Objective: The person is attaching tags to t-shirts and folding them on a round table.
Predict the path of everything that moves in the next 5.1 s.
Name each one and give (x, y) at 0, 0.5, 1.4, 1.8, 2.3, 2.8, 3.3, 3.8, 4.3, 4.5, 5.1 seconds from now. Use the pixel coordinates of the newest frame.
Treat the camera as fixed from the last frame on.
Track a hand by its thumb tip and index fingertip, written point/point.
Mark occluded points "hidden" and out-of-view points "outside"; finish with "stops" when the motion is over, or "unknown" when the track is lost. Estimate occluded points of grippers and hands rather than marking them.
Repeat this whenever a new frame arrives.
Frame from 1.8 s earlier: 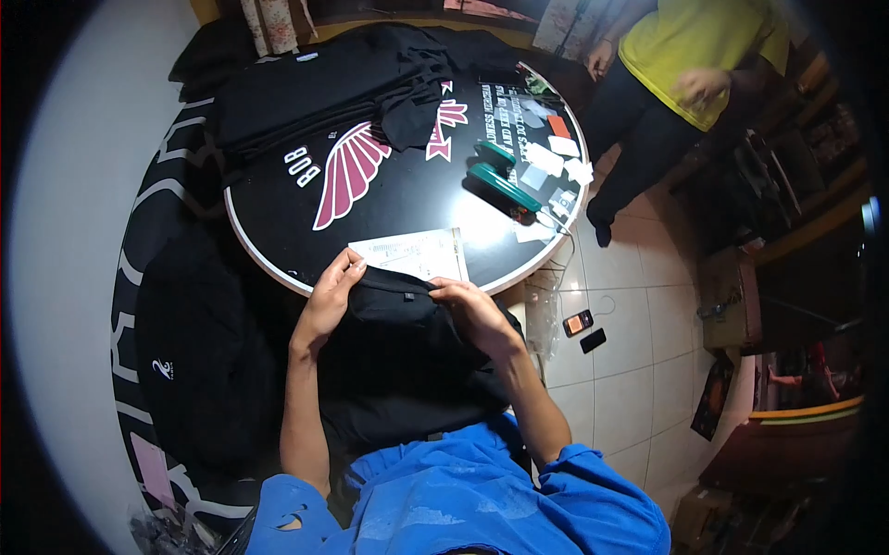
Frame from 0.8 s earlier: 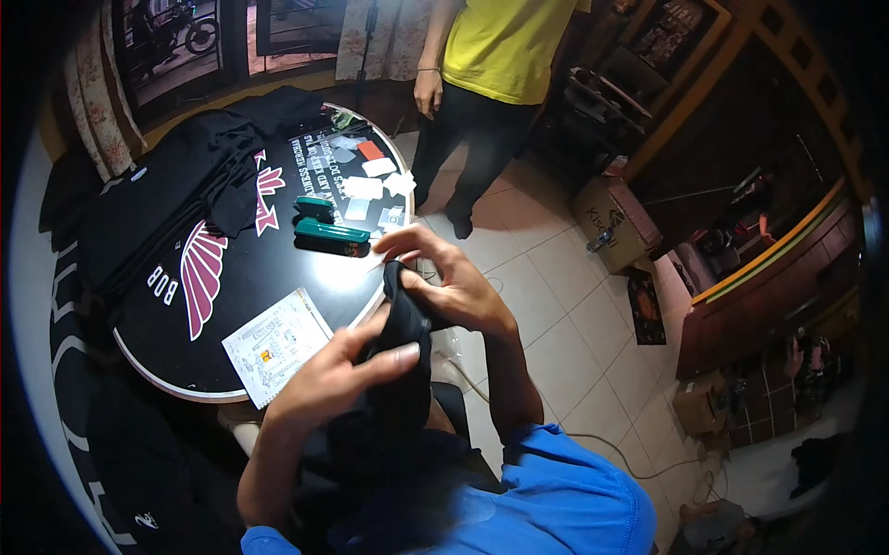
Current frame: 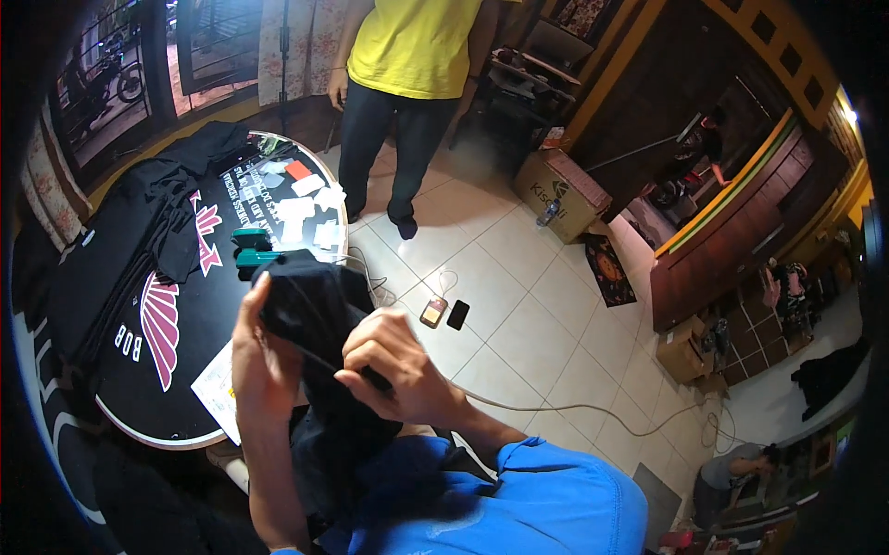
black t-shirt: (333, 368) (316, 373) (309, 391) (307, 388) (309, 387) (313, 387) (308, 390) (302, 405) (290, 415) (298, 427) (304, 489)
left hand: (254, 283)/(281, 271) (227, 352)/(251, 332) (230, 394)/(247, 367) (232, 392)/(249, 365) (234, 400)/(252, 367) (233, 398)/(254, 365) (234, 398)/(256, 362) (231, 414)/(249, 372) (230, 400)/(232, 379) (262, 415)/(249, 404) outside
right hand: (333, 377)/(350, 369) (505, 173)/(534, 143) outside outside outside outside outside (292, 359)/(288, 318) (283, 329)/(295, 337) (292, 348)/(298, 345) (467, 467)/(432, 441)

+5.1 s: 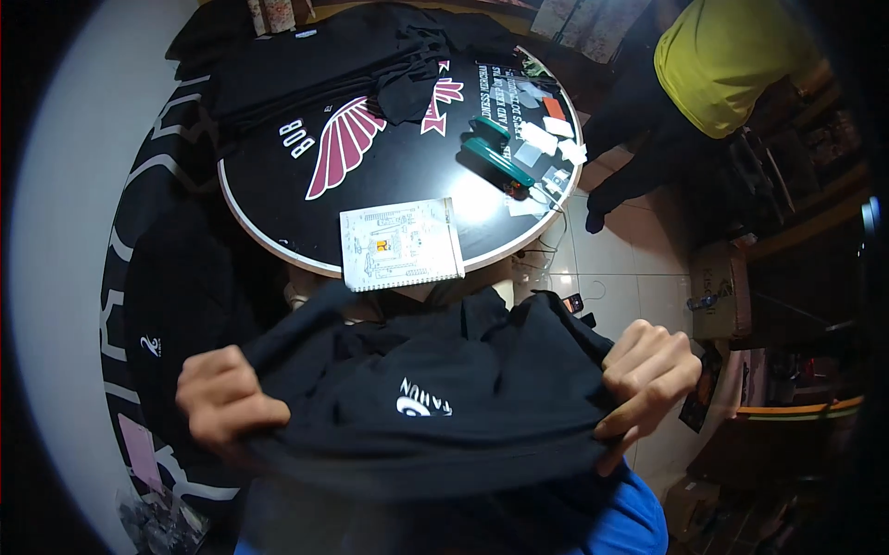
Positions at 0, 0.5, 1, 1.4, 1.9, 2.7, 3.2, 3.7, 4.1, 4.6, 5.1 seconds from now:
black t-shirt: (438, 395) (418, 411) (406, 305) (404, 297) (405, 305) (418, 321) (422, 324) (415, 315) (407, 309) stops
white spiral notebook: (401, 244) (401, 244) (401, 244) (401, 244) (401, 244) (401, 244) (401, 244) (401, 244) (401, 244) (388, 196) hidden
left hand: (294, 433)/(275, 414) (242, 500)/(202, 445) (315, 222)/(311, 226) (359, 225)/(357, 214) (381, 259)/(377, 225) (384, 253)/(379, 247) (383, 292)/(389, 233) (387, 293)/(389, 223) (383, 258)/(382, 232) (368, 247)/(368, 227) (360, 239)/(356, 231)
right hand: (600, 469)/(597, 429) (580, 438)/(580, 387) (471, 212)/(486, 216) (442, 228)/(441, 208) (409, 264)/(412, 221) (404, 258)/(404, 246) (389, 296)/(395, 230) (393, 299)/(398, 220) (406, 267)/(404, 224) (424, 245)/(423, 218) (432, 226)/(432, 220)

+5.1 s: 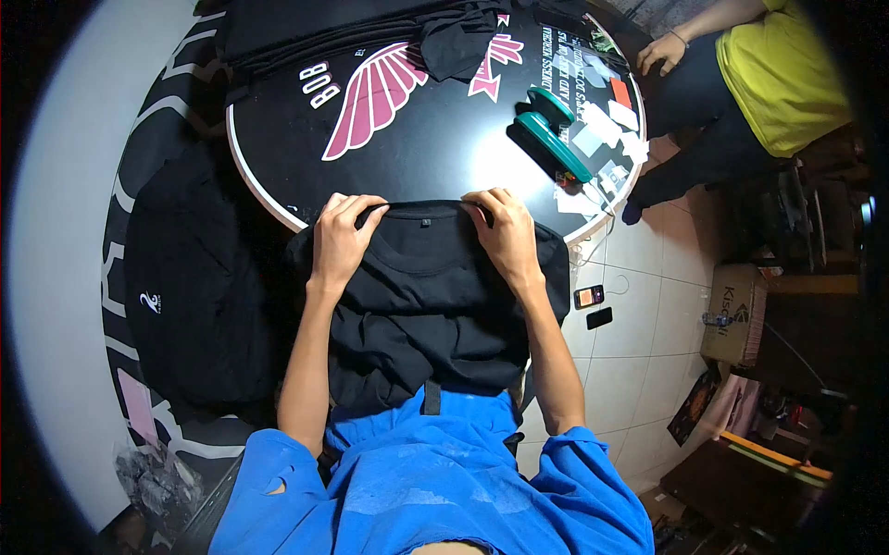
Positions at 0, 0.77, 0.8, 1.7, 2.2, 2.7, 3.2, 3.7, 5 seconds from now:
clear size L label: hidden hidden hidden hidden hidden hidden hidden (631, 155) (450, 254)
left hand: (382, 211)/(379, 201) (415, 232)/(415, 206) (416, 234)/(415, 203) (428, 263)/(429, 251) (428, 267)/(428, 257) (427, 267)/(426, 256) (428, 266)/(428, 255) (427, 266)/(430, 253) (420, 266)/(418, 251)
right hand: (468, 207)/(469, 200) (429, 240)/(438, 205) (427, 242)/(438, 204) (479, 219)/(483, 193) (598, 135)/(608, 125) (598, 138)/(607, 127) (617, 125)/(620, 118) (632, 159)/(631, 145) (462, 266)/(470, 248)

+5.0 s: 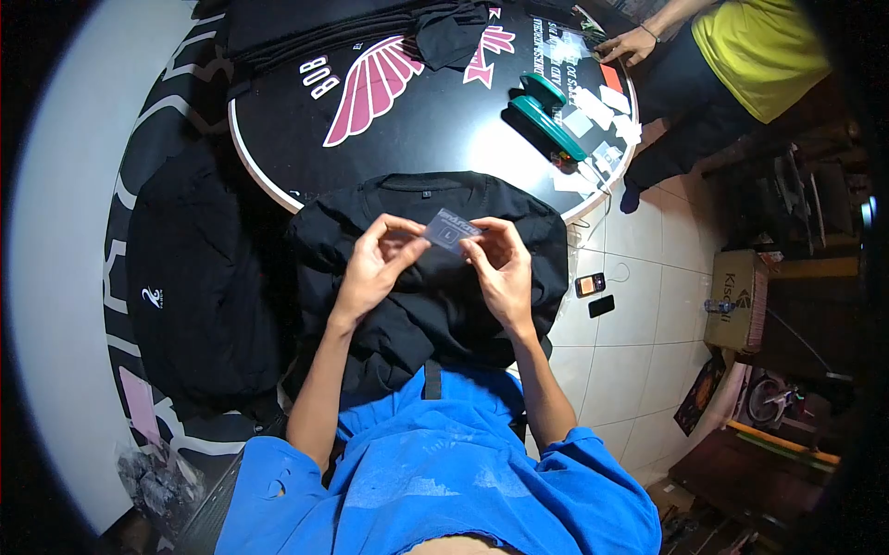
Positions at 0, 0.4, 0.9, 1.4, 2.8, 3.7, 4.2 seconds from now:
clear size L label: (450, 232) (474, 226) (439, 211) (429, 210) stops
left hand: (421, 243)/(418, 229) (422, 222)/(424, 202) (415, 223)/(421, 191) (421, 240)/(423, 192) (418, 223)/(421, 193) (406, 251)/(410, 198) (413, 201)/(416, 192)
right hand: (462, 243)/(470, 226) (487, 238)/(493, 224) (455, 214)/(462, 195) (444, 212)/(448, 191) (438, 233)/(443, 220) (433, 253)/(432, 211) (431, 251)/(428, 217)

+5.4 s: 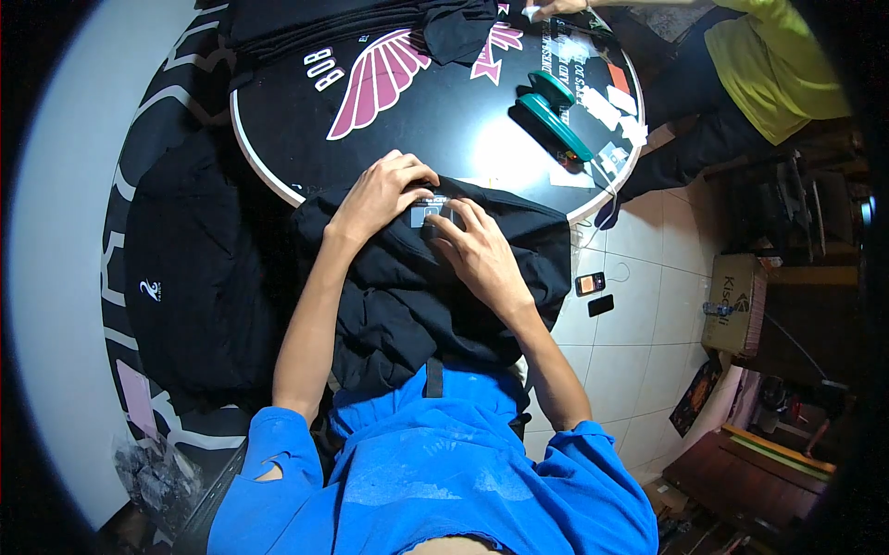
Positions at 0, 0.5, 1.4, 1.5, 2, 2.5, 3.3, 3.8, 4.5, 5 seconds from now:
left hand: (427, 193)/(430, 178) (428, 196)/(433, 181) (415, 172)/(436, 169) (412, 174)/(430, 171) (437, 235)/(432, 210) (446, 244)/(440, 211) stops
right hand: (438, 244)/(433, 216) (438, 242)/(433, 216) (443, 243)/(429, 215) (443, 244)/(428, 215) (463, 232)/(443, 208) (456, 191)/(450, 176) (443, 184)/(436, 175) stops

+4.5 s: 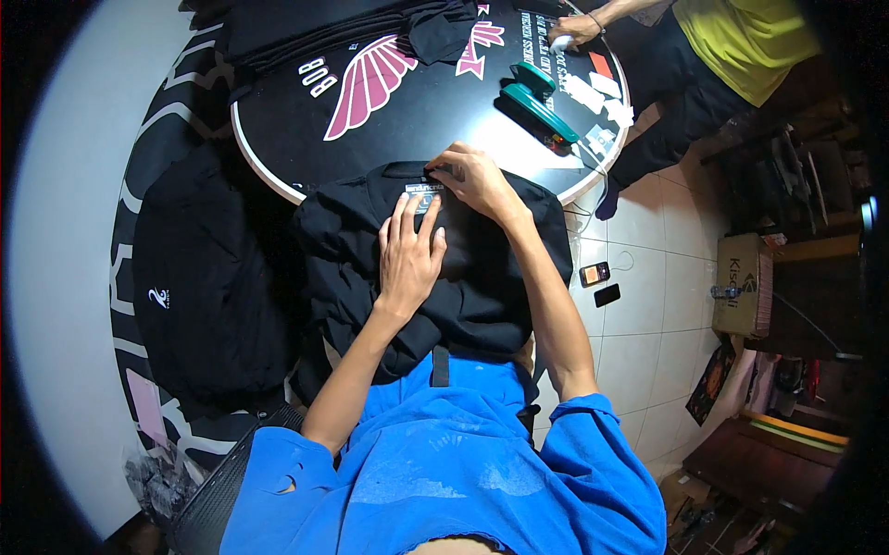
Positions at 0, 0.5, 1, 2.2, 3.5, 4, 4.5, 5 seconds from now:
left hand: (440, 233)/(436, 199) (440, 232)/(437, 200) (433, 208)/(431, 193) (377, 204)/(373, 175) (391, 231)/(388, 188) (378, 266)/(383, 175) (360, 272)/(357, 168) (413, 217)/(414, 197)
right hand: (436, 177)/(431, 168) (436, 176)/(430, 166) (479, 170)/(476, 159) (478, 205)/(479, 168) (480, 214)/(479, 175) (471, 232)/(480, 174) (468, 235)/(478, 174) (443, 228)/(442, 194)

